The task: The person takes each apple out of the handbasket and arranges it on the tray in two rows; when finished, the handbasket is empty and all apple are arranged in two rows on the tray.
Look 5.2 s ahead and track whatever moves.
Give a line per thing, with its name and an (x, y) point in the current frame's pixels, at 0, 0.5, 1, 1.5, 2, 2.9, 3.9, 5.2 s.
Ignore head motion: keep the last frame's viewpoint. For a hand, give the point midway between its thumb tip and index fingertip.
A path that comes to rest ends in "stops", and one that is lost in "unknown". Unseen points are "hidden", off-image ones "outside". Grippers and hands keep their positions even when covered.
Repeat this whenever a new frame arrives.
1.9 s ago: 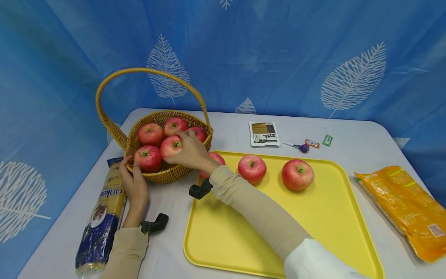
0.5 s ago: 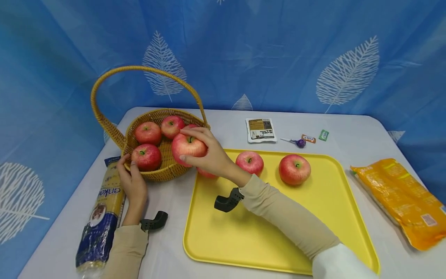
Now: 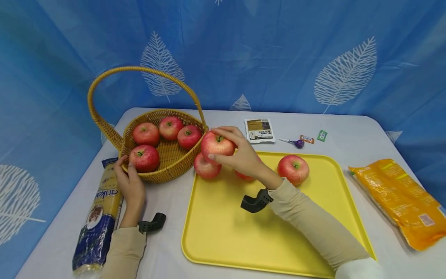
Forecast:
red apple: (217, 146) (285, 140) (329, 153) (338, 171) (335, 174) stops
right hand: (212, 143) (281, 134) (327, 148) (337, 166) (332, 171) (339, 168) (332, 140) (195, 152)

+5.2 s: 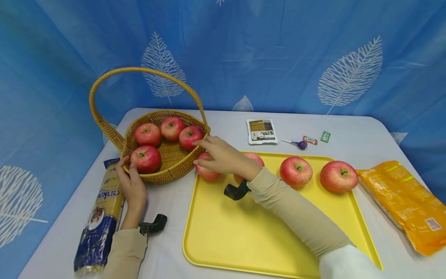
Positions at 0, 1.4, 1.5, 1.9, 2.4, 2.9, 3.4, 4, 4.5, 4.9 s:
red apple: (191, 138) (191, 138) (191, 138) (190, 139) (185, 142) (183, 145) (183, 146) (182, 146) (181, 145) (180, 142)
right hand: (195, 153) (176, 133) (176, 134) (179, 137) (179, 140) (176, 142) (172, 146) (172, 146) (172, 143) (171, 137)

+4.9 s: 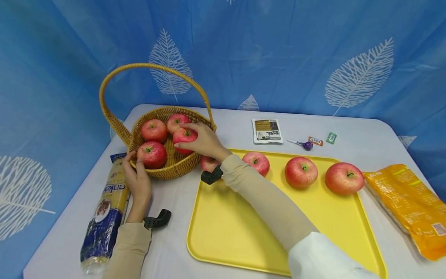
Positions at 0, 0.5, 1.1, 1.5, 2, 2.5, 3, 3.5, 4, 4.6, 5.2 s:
red apple: (186, 140) (183, 140) (188, 164) (199, 201) (204, 216) stops
right hand: (178, 135) (176, 134) (179, 165) (191, 207) (196, 224) (196, 223) (196, 218) (199, 191) (188, 169) (163, 156) (154, 144)

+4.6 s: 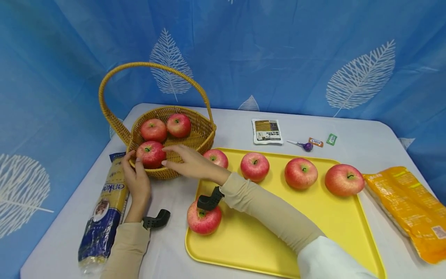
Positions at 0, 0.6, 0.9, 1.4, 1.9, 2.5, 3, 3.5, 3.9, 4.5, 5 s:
right hand: (163, 156) (154, 145) (153, 141) (155, 145) (150, 149) (154, 147) (152, 147) (147, 152) (145, 158) (145, 156) (149, 153)

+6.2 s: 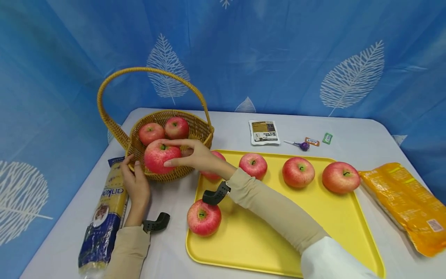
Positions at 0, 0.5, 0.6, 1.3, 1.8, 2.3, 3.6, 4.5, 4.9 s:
red apple: (162, 157) (193, 165) (204, 166) (251, 200) (253, 217) (254, 220) stops
right hand: (165, 153) (198, 164) (208, 166) (256, 203) (257, 224) (258, 227) (262, 218) (266, 196) (255, 180)

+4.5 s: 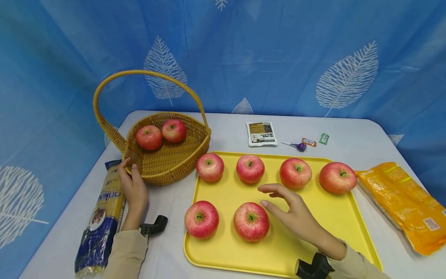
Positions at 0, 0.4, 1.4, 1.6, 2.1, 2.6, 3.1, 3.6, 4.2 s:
right hand: (262, 197) (252, 181) (198, 146) (190, 143) (178, 137) (174, 130) (173, 128) (169, 128) (169, 128)

